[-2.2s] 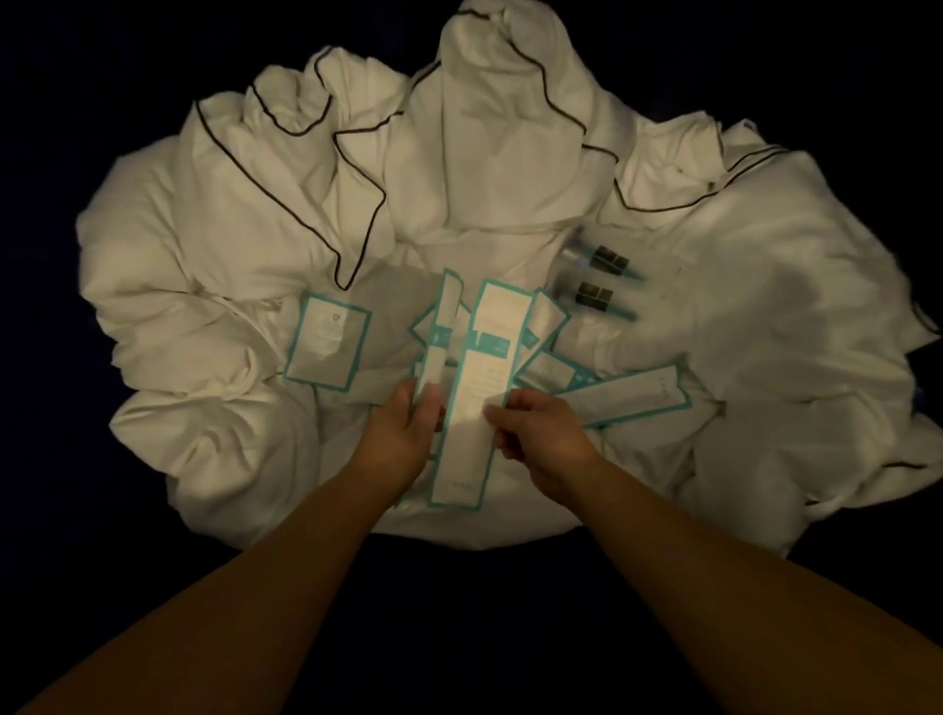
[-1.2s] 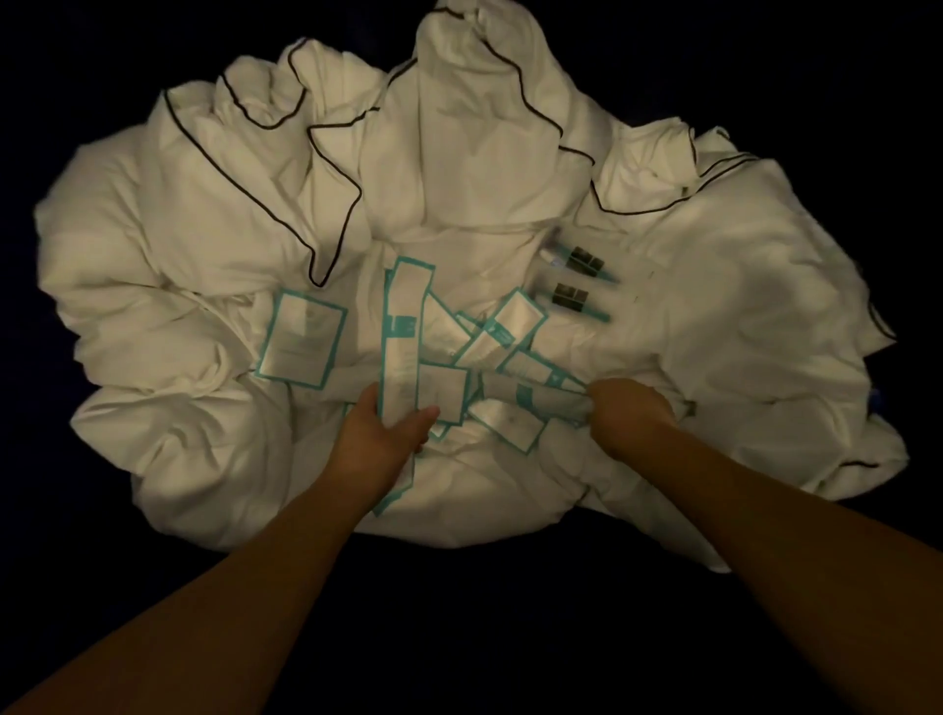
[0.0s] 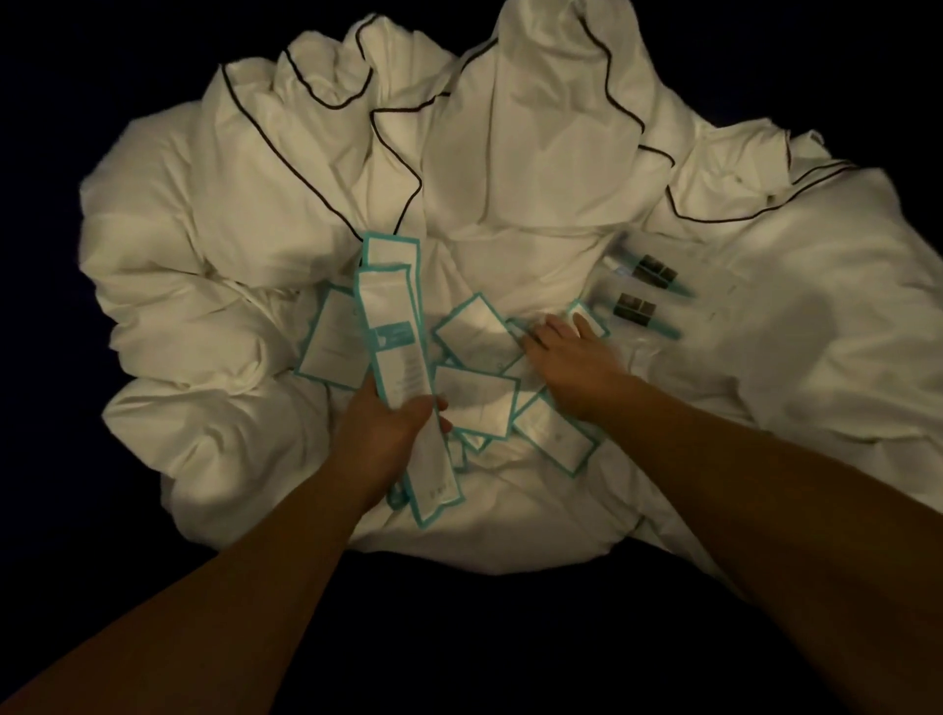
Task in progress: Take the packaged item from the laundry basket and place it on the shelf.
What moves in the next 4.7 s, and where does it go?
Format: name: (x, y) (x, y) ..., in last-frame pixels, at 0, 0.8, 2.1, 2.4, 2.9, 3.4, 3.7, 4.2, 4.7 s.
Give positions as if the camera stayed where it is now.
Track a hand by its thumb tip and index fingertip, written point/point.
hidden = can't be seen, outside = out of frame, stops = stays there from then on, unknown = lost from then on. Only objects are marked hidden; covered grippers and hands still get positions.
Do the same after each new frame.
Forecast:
bunch of long teal-edged packets: (402, 380) (454, 361) (427, 383) (443, 392) (357, 393) (345, 385) (431, 293) hidden hidden
long teal-edged packet: (408, 392) (439, 353) hidden hidden hidden hidden hidden hidden hidden
long teal-edged packet: (528, 377) (498, 350) (424, 386) hidden hidden hidden hidden hidden hidden
long teal-edged packet: (591, 388) (591, 388) (489, 372) (454, 395) (368, 393) (356, 392) (466, 290) hidden hidden
long teal-edged packet: (536, 419) hidden hidden hidden (519, 421) (602, 344) (680, 212) hidden hidden
left hand: (428, 399)/(419, 386) (482, 358)/(483, 354) (459, 380)/(458, 370) (473, 411)/(454, 383) (392, 414)/(367, 387) (401, 402)/(347, 367) (516, 341)/(471, 288) unknown
right hand: (551, 363)/(529, 332) (494, 398)/(490, 378) (493, 413)/(485, 378) (486, 419)/(477, 394) (542, 426)/(543, 394) (612, 387)/(615, 371) (694, 382)/(641, 284) unknown

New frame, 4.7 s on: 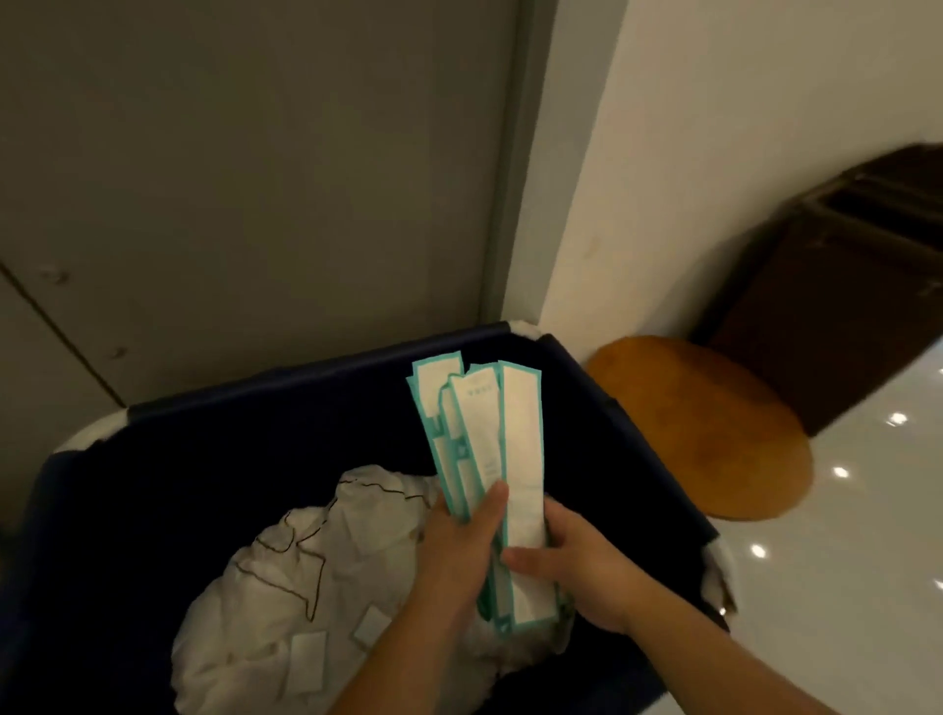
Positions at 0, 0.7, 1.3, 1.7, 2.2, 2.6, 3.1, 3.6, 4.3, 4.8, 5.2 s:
bunch of long teal-edged packets: (494, 486) outside outside outside outside outside outside outside (925, 424) (845, 417) (840, 413)
long teal-edged packet: (526, 494) outside outside outside outside outside outside outside (882, 430) (807, 413) (808, 406)
left hand: (503, 481)/(492, 475) outside outside outside outside outside outside outside (873, 447)/(863, 442) (811, 434)/(797, 424) (800, 436)/(791, 421)
right hand: (491, 557)/(487, 505) outside outside outside outside outside outside outside (888, 451)/(868, 440) (804, 428)/(791, 409) (805, 424)/(791, 412)

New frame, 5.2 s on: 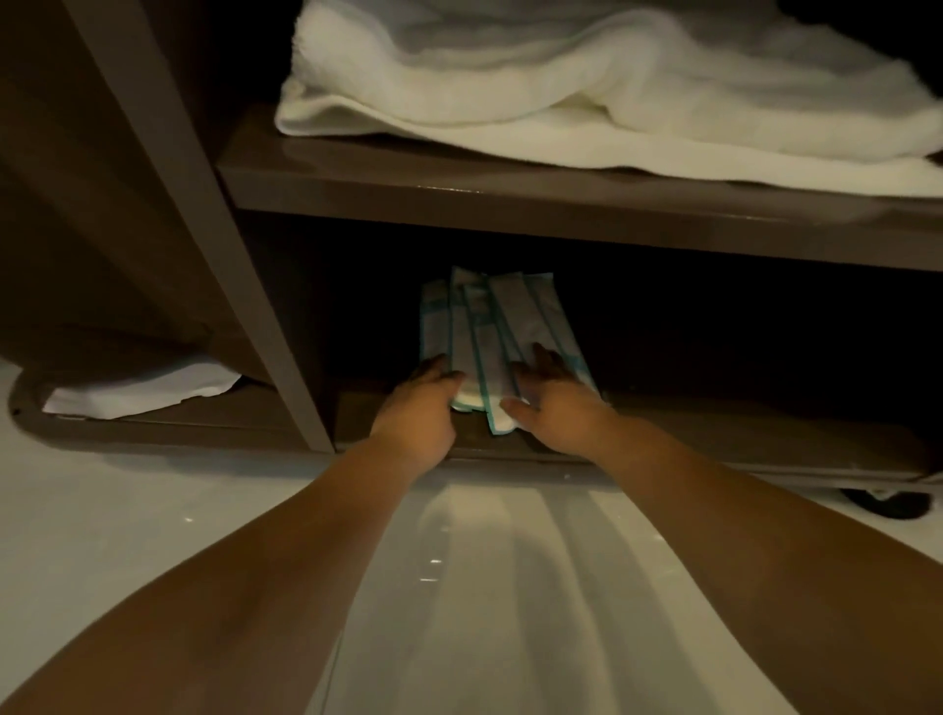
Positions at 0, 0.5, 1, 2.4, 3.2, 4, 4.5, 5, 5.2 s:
bunch of long teal-edged packets: (498, 342) (524, 329) (524, 329) hidden hidden hidden hidden hidden hidden
left hand: (440, 408)/(463, 361) (454, 447)/(460, 398) unknown
right hand: (503, 397)/(507, 352) (506, 414)/(513, 415) unknown

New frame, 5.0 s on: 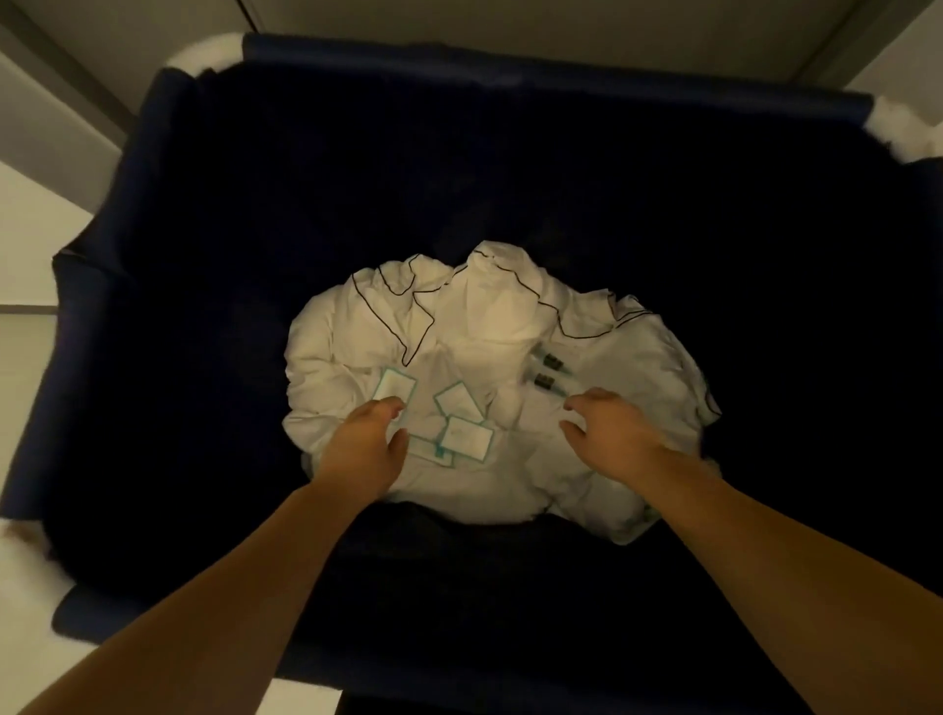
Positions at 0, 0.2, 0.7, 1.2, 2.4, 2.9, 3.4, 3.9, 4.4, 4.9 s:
small teal-edged sachet: (393, 391) (393, 391) (393, 391) (403, 401) (405, 401) (403, 404) (393, 391) (371, 397) (417, 390) (453, 396)
small teal-edged sachet: (458, 402) (458, 402) (458, 402) (458, 402) (413, 413) (410, 416) hidden hidden hidden hidden
small teal-edged sachet: (466, 438) (466, 438) (466, 438) (466, 438) (463, 436) (445, 405) (402, 390) (378, 399) (426, 385) hidden
small teal-edged sachet: (430, 451) (430, 451) (430, 451) (430, 451) (430, 451) (430, 451) (430, 451) (441, 418) (435, 401) (465, 403)
left hand: (400, 430)/(397, 403) (391, 413)/(392, 394) (396, 405)/(384, 381) (399, 412)/(399, 409) (414, 393)/(412, 389) (412, 395)/(412, 390) (403, 379)/(401, 375) (380, 386)/(377, 383) (440, 394)/(437, 382) (469, 394)/(467, 382)
right hand: (558, 419)/(564, 401) (520, 412)/(525, 403) (467, 426)/(470, 422) (469, 413)/(476, 398) (462, 432)/(473, 406) (448, 401)/(446, 396) (439, 420)/(444, 409) (452, 416)/(447, 414) (438, 401)/(445, 390) (519, 388)/(530, 363)

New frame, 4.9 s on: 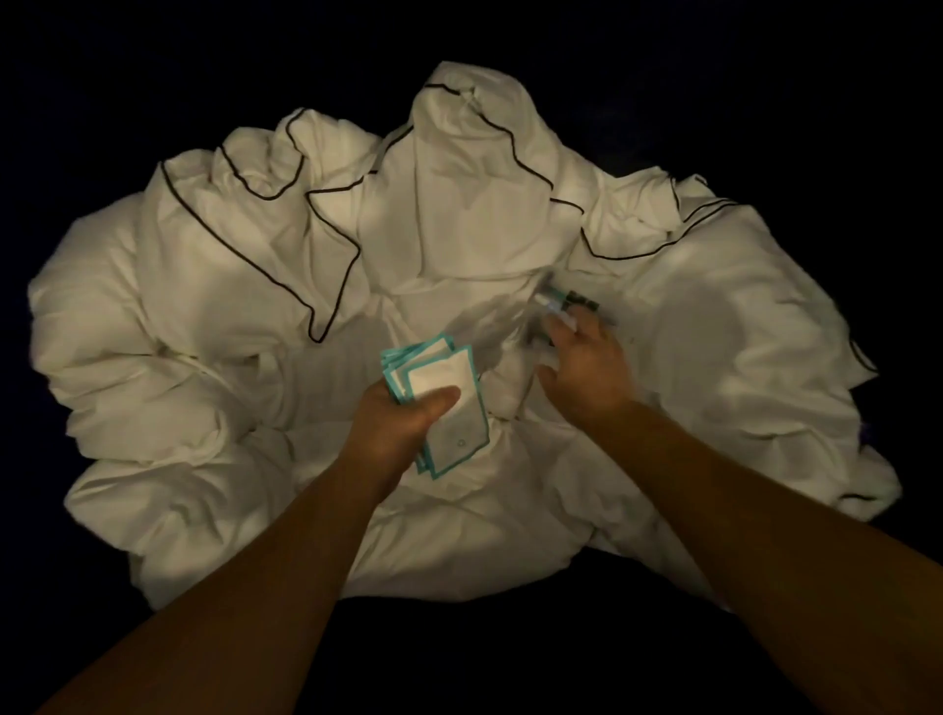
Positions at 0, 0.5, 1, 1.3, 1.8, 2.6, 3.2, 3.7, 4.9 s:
small teal-edged sachet: (423, 401) (438, 392) (452, 390) hidden hidden hidden hidden hidden hidden
small teal-edged sachet: (448, 411) (464, 400) (493, 404) hidden hidden hidden hidden hidden hidden
razors in clear wrappers: (575, 314) (575, 320) (594, 308) hidden hidden hidden hidden hidden hidden
left hand: (453, 392)/(446, 369) (466, 382)/(454, 359) (489, 377)/(471, 352) unknown
right hand: (537, 361)/(549, 313) (585, 336)/(588, 291) (577, 324)/(592, 343) unknown

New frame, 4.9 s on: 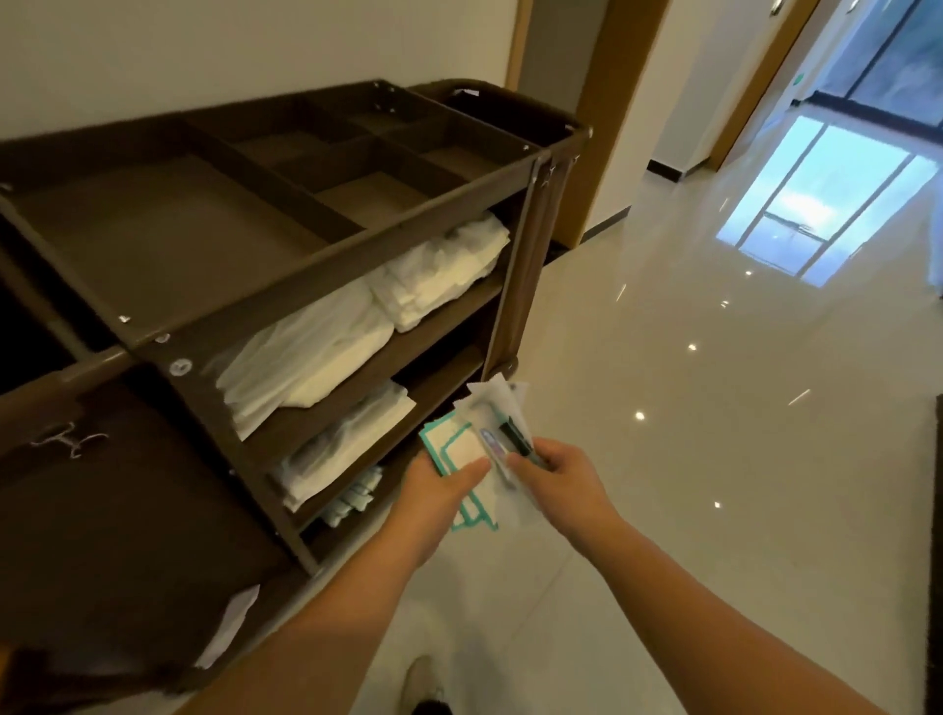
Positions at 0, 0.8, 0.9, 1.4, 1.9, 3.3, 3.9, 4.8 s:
small teal-edged sachet: (454, 467) (454, 410) (469, 417) (438, 486) (400, 488) (418, 455) (430, 403) (427, 412)
small teal-edged sachet: (470, 475) (466, 408) (478, 414) (447, 482) (405, 484) (423, 453) (430, 404) (420, 419)
razors in clear wrappers: (505, 441) (495, 347) (502, 358) (465, 445) (423, 464) (430, 438) stops
left hand: (486, 468)/(477, 441) (474, 397)/(452, 388) (488, 404)/(466, 397) (449, 481)/(432, 478) (402, 479)/(394, 479) (417, 447)/(415, 445) (424, 439)/(417, 436) (417, 450)/(412, 445)
right hand: (506, 452)/(501, 461) (473, 384)/(483, 393) (481, 394)/(488, 401) (458, 462)/(464, 467) (414, 467)/(417, 470) (426, 460)/(418, 455) (431, 407)/(432, 397) (424, 427)/(419, 410)

